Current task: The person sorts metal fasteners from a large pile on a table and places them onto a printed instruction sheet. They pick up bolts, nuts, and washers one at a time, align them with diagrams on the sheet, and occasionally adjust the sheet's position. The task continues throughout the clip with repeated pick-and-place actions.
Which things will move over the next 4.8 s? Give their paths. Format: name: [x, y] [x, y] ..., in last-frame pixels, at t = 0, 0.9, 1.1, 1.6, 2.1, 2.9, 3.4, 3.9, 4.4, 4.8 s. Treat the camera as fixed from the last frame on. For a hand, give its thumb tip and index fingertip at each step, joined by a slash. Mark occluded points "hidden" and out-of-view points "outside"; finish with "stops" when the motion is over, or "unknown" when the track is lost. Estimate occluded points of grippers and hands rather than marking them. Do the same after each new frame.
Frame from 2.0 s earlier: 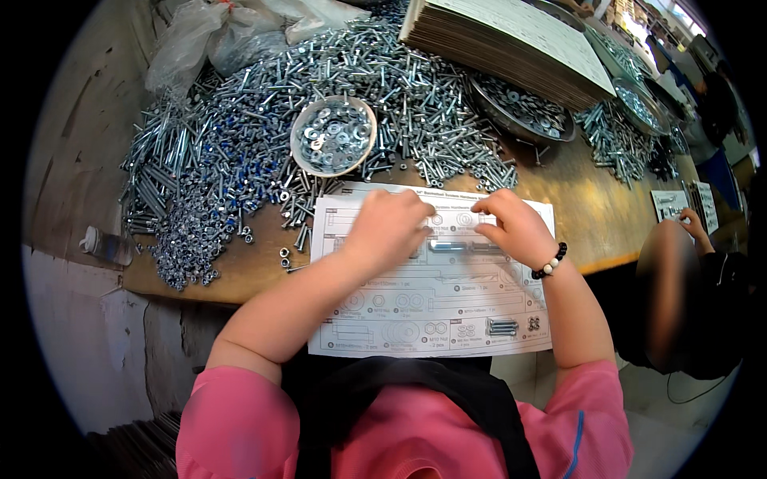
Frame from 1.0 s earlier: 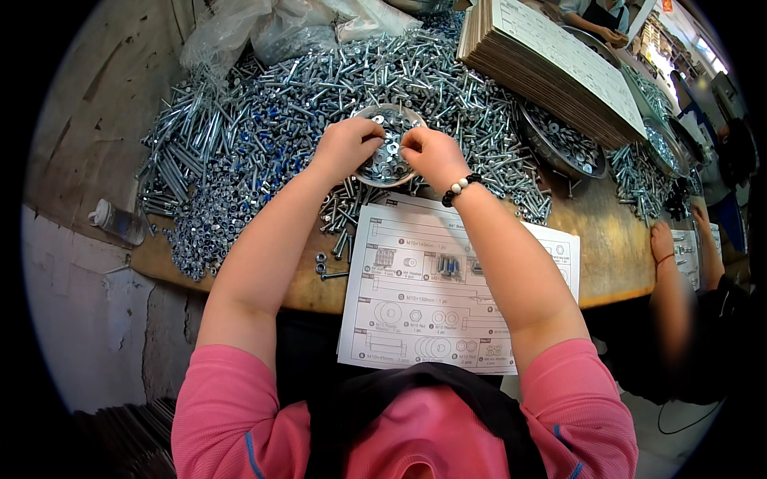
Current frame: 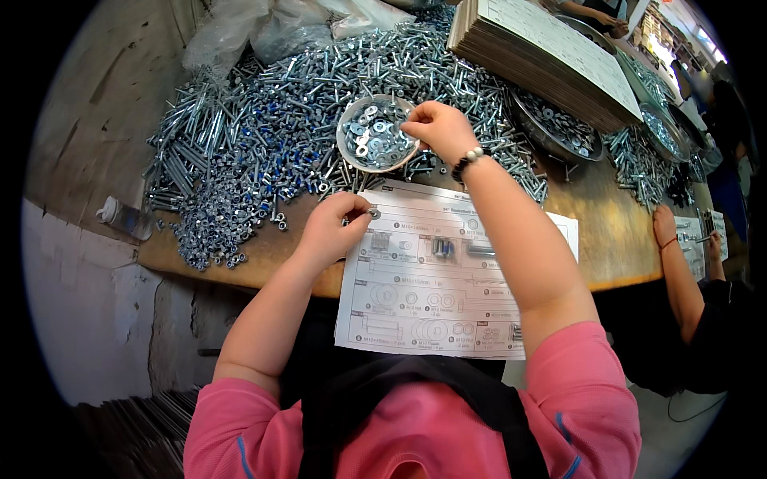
small flat washer: [374, 213] [444, 297] [446, 299] [451, 301] hidden hidden hidden hidden hidden [448, 301]
small flat washers: [401, 126] [497, 225] stops
steel hex nut: hidden hidden hidden hidden hidden hidden hidden hidden [298, 244] [482, 220]
left hand: [367, 220]/[365, 213] [436, 302]/[428, 295] [426, 302]/[426, 292] [405, 304]/[424, 292] [251, 245]/[226, 226] [298, 238]/[280, 208] [277, 264]/[267, 251] [270, 255]/[267, 247] [284, 265]/[283, 247] [282, 256]/[281, 243]
right hand: [402, 132]/[410, 129] [481, 274]/[473, 262] [466, 305]/[453, 298] [469, 304]/[455, 296] [429, 283]/[416, 274] [336, 260]/[328, 253] [303, 251]/[297, 238] [294, 249]/[288, 240] [311, 247]/[306, 238] [481, 227]/[478, 216]

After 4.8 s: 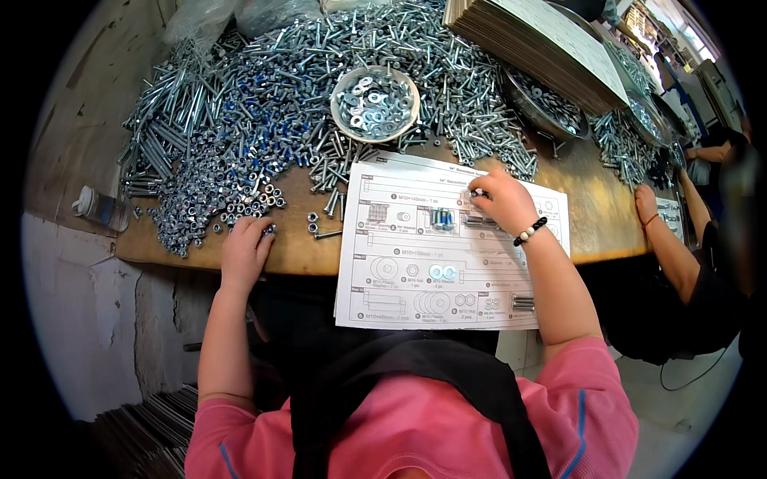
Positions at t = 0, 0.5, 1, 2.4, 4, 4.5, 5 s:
steel hex nut: [270, 230] [413, 269] stops
steel hex nut: hidden [536, 225] [556, 258] hidden hidden hidden hidden
long steel bolt: hidden hidden hidden hidden hidden [224, 155] [415, 114]
long steel bolt: hidden hidden hidden hidden hidden [222, 146] [433, 137]
left hand: [271, 235]/[269, 220] [401, 279]/[409, 264] [408, 282]/[411, 268] [361, 252]/[361, 238] [191, 136]/[191, 139] [207, 199]/[219, 207] [359, 208]/[355, 181]
right hand: [475, 200]/[472, 189] [531, 232]/[535, 221] [551, 268]/[553, 254] [475, 196]/[477, 181] [459, 235]/[452, 216] [360, 247]/[350, 222] [411, 154]/[401, 142]

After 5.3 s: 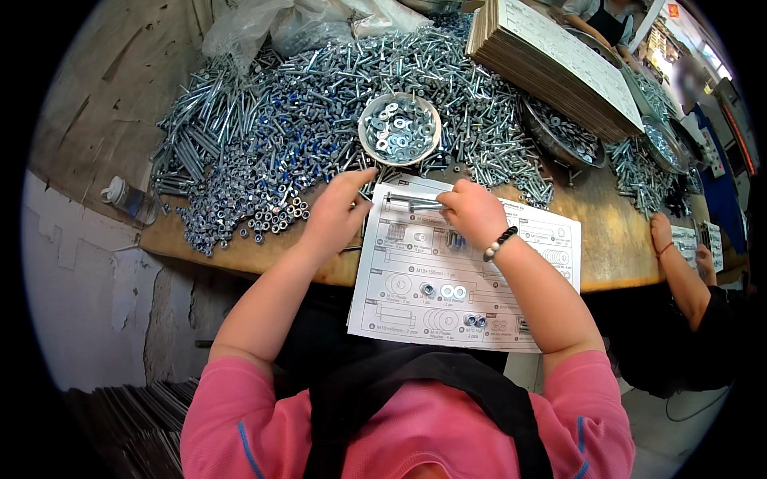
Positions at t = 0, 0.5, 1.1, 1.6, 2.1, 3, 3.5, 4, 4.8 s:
long steel bolt: [422, 199] [431, 213] stops
long steel bolt: [436, 206] [478, 186] [504, 299] [514, 295] [520, 299] [526, 297] stops
left hand: [365, 205]/[371, 174] [385, 210]/[390, 202] [427, 249]/[435, 229] [464, 298]/[470, 285] [461, 300]/[469, 286] [443, 306]/[451, 288] [439, 301]/[444, 286] [439, 298]/[445, 283] [457, 276]/[463, 223]
right hand: [445, 211]/[443, 204] [486, 192]/[485, 187] [507, 302]/[504, 296] [554, 302]/[553, 295] [563, 302]/[566, 290] [585, 161]/[589, 151] [566, 136]/[566, 139] [569, 136]/[572, 142] [562, 155]/[555, 163]

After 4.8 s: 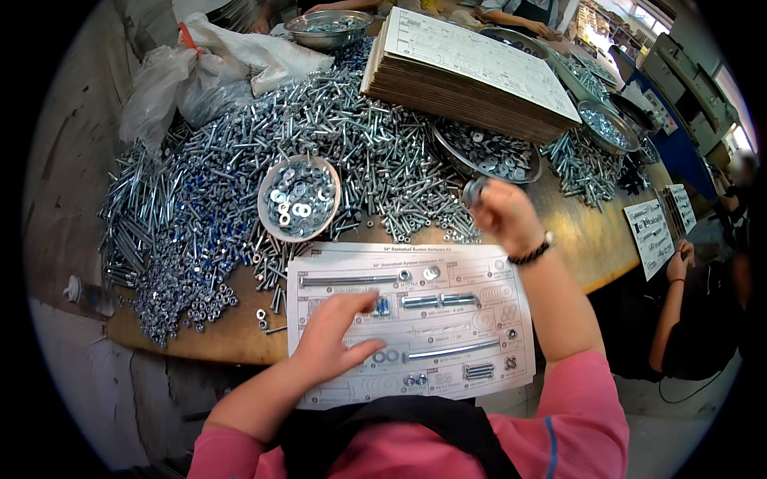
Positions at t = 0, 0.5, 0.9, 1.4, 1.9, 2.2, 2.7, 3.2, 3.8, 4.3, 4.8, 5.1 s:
stack of large washers: [473, 192] [391, 353] [405, 354] [418, 372] [449, 364] [478, 297] [496, 293] [516, 301] stops
stack of large washers: [478, 192] [404, 329] [411, 332] [416, 347] [435, 343] [443, 355] [439, 376] [443, 352] [475, 282] [555, 263] [613, 244] [613, 244]
left hand: [380, 346]/[374, 294] [407, 362]/[415, 320] [390, 348]/[408, 322] [397, 368]/[414, 353] [422, 364]/[440, 342] [457, 308]/[470, 276] [478, 292]/[491, 279] [433, 366]/[458, 347] [482, 296]/[500, 279] [495, 293]/[505, 287] [341, 328]/[346, 311] [289, 345]/[285, 318]
right hand: [479, 188]/[474, 197] [412, 337]/[396, 361] [383, 357]/[381, 343] [402, 377]/[385, 345] [430, 371]/[412, 341] [433, 377]/[419, 353] [425, 392]/[413, 371] [435, 371]/[427, 348] [442, 362]/[418, 367] [433, 381]/[412, 389] [529, 203]/[517, 192] [510, 177]/[516, 154]

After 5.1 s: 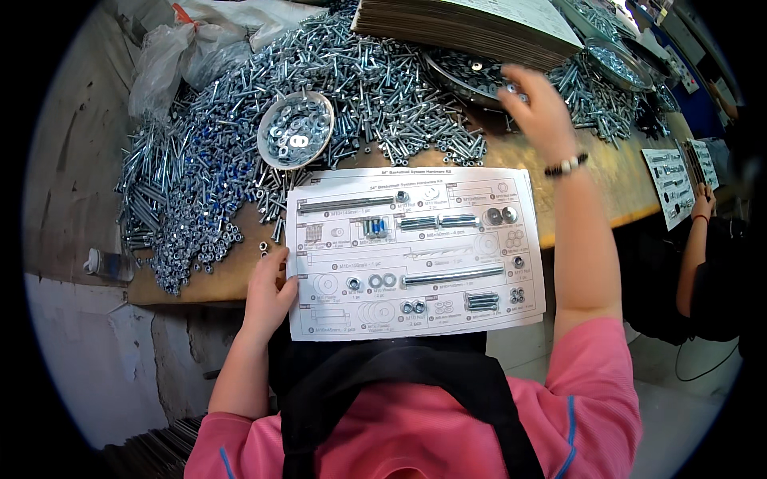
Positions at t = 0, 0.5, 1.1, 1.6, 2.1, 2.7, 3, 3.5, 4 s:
printed instruction sheet: [415, 254] [413, 258] [450, 253] [539, 234] [581, 226] [595, 212] [584, 173] stops
left hand: [290, 279]/[286, 252] [272, 268]/[275, 247] [294, 248]/[301, 226] [428, 248]/[435, 218] [493, 269]/[507, 232] [408, 211]/[418, 194] [412, 160]/[416, 152] [416, 152]/[424, 147] [421, 152]/[430, 147]
right hand: [500, 91]/[506, 71] [541, 290]/[542, 274] [573, 275]/[564, 263] [612, 275]/[605, 258] [618, 261]/[607, 245] [637, 269]/[631, 265] [568, 189]/[567, 177] [464, 153]/[466, 150] [467, 150]/[466, 147]

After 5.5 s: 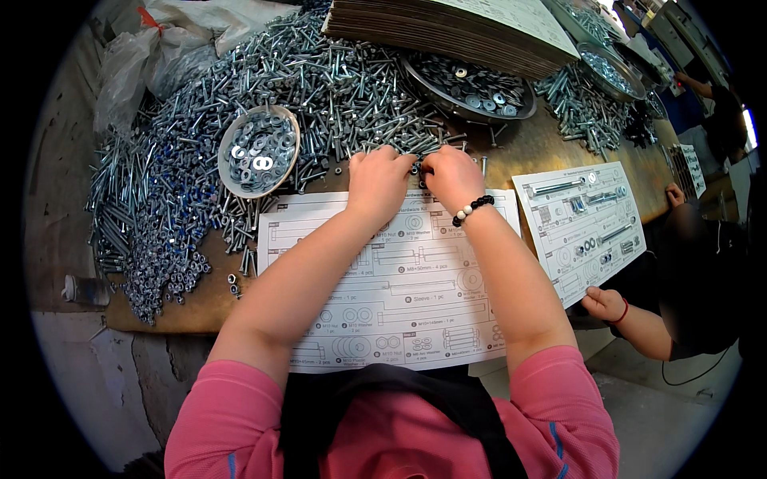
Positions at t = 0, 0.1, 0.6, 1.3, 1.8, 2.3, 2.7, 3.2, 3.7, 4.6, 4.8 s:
left hand: [405, 170]/[412, 165] [409, 173]/[416, 168] [396, 179]/[402, 173] [414, 179]/[404, 168] [359, 208]/[353, 196] [335, 226]/[330, 216] [337, 207]/[335, 191] [387, 187]/[392, 174] [417, 177]/[421, 174] [390, 171]/[393, 162] [402, 182]/[409, 171]
right hand: [429, 171]/[429, 171] [430, 172]/[430, 172] [426, 175]/[428, 173] [423, 166]/[417, 164] [417, 168]/[413, 166] [422, 168]/[420, 166] [504, 154]/[507, 153] [478, 170]/[478, 164] [441, 180]/[441, 181] [429, 173]/[425, 168] [429, 174]/[424, 172]

